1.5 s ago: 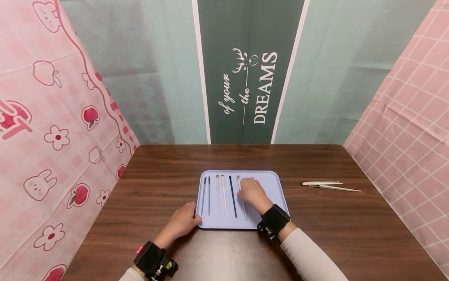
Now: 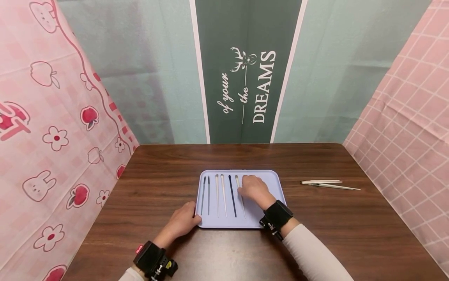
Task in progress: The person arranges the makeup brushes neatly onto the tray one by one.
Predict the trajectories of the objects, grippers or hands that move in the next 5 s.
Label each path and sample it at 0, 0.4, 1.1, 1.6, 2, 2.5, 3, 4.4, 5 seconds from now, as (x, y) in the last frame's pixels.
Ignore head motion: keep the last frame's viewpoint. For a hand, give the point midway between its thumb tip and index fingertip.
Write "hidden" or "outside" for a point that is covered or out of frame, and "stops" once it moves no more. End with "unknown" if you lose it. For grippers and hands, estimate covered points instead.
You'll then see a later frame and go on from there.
right hand: (248, 191) (253, 189) (268, 189) (280, 189) (290, 189) (305, 190) (316, 191) (338, 190) (338, 189)

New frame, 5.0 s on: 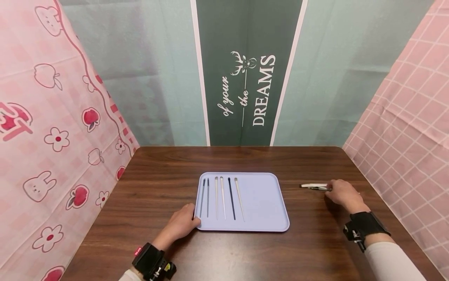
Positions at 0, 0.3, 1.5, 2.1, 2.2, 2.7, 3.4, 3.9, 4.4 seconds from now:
thin pale makeup brush with small tip: (338, 190) (338, 190) (337, 188) (335, 187) (334, 187) (322, 189) (305, 193) (292, 200) (277, 197)
right hand: (337, 193) (339, 192) (339, 193) (338, 190) (337, 189) (326, 189) (309, 193) (294, 195) (283, 194)

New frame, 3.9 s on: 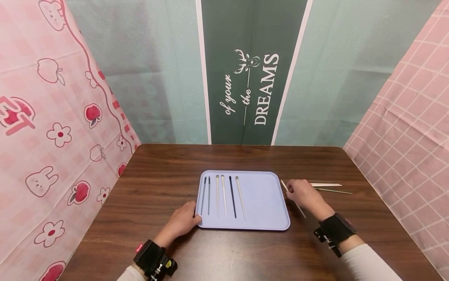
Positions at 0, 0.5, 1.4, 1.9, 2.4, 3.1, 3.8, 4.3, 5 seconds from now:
thin pale makeup brush with small tip: (293, 199) (279, 196) (264, 196) (257, 195) (254, 196) (251, 196) stops
right hand: (295, 195) (284, 193) (270, 191) (264, 190) (260, 191) (256, 192) (256, 193) (255, 193) (255, 189)

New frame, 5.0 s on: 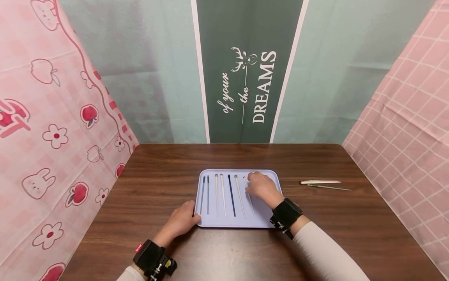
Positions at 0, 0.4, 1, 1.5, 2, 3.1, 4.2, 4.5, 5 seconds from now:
right hand: (253, 188) (261, 186) (281, 187) (292, 188) (303, 189) (321, 193) (334, 193) stops

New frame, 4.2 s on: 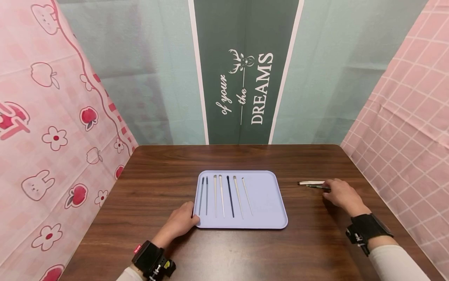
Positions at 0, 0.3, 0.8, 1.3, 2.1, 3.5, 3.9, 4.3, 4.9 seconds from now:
green makeup brush: (327, 188) (327, 188) (327, 188) (326, 188) (326, 190) (304, 191) (296, 192) (289, 194) (275, 192)
right hand: (332, 193) (333, 192) (333, 190) (334, 191) (335, 193) (312, 192) (304, 192) (297, 192) (283, 191)

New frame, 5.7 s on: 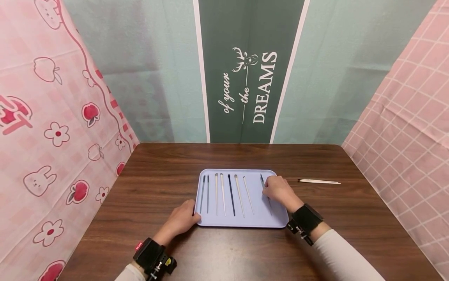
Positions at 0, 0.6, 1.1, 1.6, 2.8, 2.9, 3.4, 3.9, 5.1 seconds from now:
right hand: (275, 193) (270, 194) (266, 195) (265, 196) (265, 195) (265, 194) (271, 187) (286, 187) (313, 189)

